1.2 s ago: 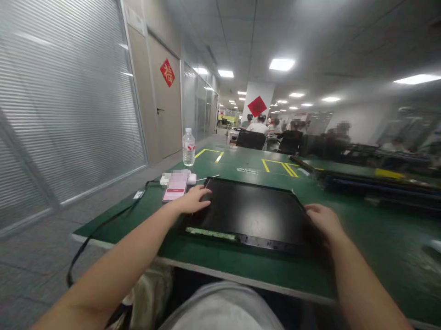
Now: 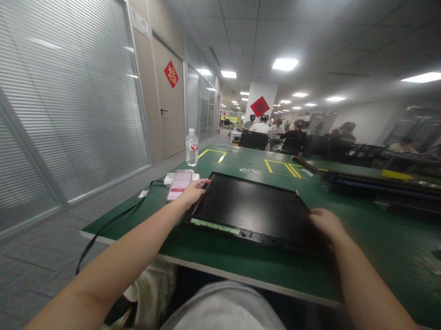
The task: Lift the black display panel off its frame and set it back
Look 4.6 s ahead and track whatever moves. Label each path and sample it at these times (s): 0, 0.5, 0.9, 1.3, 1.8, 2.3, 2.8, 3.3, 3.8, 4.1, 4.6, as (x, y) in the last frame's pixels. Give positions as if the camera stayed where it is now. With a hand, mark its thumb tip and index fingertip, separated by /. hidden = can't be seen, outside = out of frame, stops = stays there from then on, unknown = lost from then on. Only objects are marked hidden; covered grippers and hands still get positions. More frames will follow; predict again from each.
black display panel: (254, 207) (254, 207) (254, 206) (254, 205) (255, 204) (257, 201) (260, 198) (269, 195) (282, 199) (303, 190) (315, 194)
left hand: (207, 194)/(212, 182) (214, 192)/(209, 183) (214, 195)/(214, 187) (214, 194)/(215, 187) (214, 192)/(216, 185) (215, 188)/(217, 175) (215, 185)/(217, 172) (212, 184)/(214, 175) (213, 189)/(214, 184) (208, 196)/(212, 189) (209, 202)/(215, 196)
right hand: (311, 217)/(308, 214) (311, 217)/(310, 214) (311, 217)/(309, 214) (311, 217)/(309, 213) (310, 217)/(309, 213) (309, 207)/(306, 212) (311, 207)/(310, 210) (326, 199)/(323, 198) (333, 203)/(337, 202) (341, 204)/(343, 201) (344, 207)/(352, 206)

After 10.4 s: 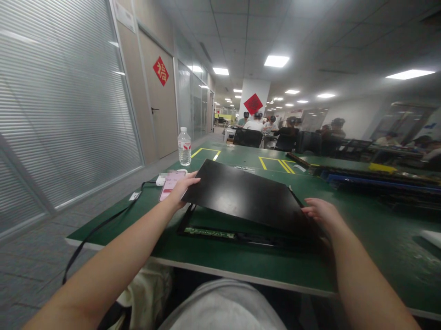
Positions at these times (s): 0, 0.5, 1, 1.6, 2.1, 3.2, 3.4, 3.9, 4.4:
black display panel: (243, 194) (246, 199) (247, 202) (247, 204) (246, 204) (244, 205) (244, 205) (244, 200) (244, 198)
left hand: (202, 181)/(206, 173) (206, 191)/(206, 182) (205, 195)/(206, 188) (206, 196)/(208, 190) (208, 196)/(206, 190) (209, 195)/(204, 188) (211, 194)/(204, 186) (209, 189)/(211, 180) (208, 188)/(212, 178)

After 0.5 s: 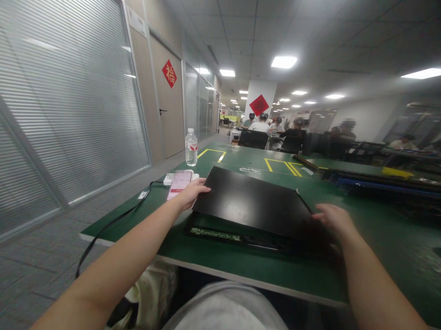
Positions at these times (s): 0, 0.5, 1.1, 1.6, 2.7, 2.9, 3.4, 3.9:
left hand: (212, 191)/(212, 183) (211, 196)/(213, 189) (212, 197)/(214, 191) (214, 197)/(212, 190) (215, 196)/(210, 188) (217, 195)/(210, 187) (216, 190)/(217, 181) (215, 189)/(218, 179)

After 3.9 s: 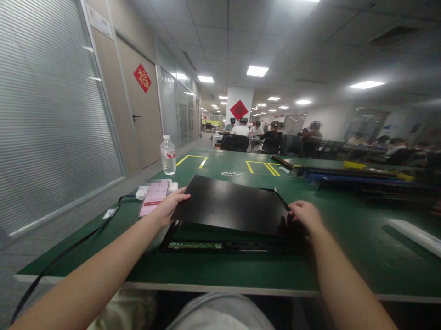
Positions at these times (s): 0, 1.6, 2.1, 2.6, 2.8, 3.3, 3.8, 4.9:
black display panel: (232, 204) (234, 214) stops

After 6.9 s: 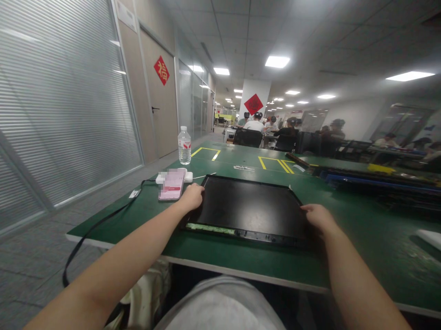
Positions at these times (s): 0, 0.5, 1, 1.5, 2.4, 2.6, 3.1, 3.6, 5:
black display panel: (247, 204) (246, 204) (247, 200) (247, 200) (246, 198) (249, 197) (254, 193) stops
left hand: (198, 195)/(205, 191) (198, 194)/(206, 187) (205, 186)/(206, 177) (209, 187)/(204, 178) (210, 186)/(209, 177) (210, 185)/(210, 173) (209, 187)/(206, 171) stops
right hand: (306, 216)/(299, 210) (308, 216)/(299, 210) (307, 214)/(301, 209) (304, 215)/(300, 210) (304, 214)/(298, 208) (303, 208)/(300, 206) (305, 197)/(303, 194) (304, 197)/(305, 196) unknown

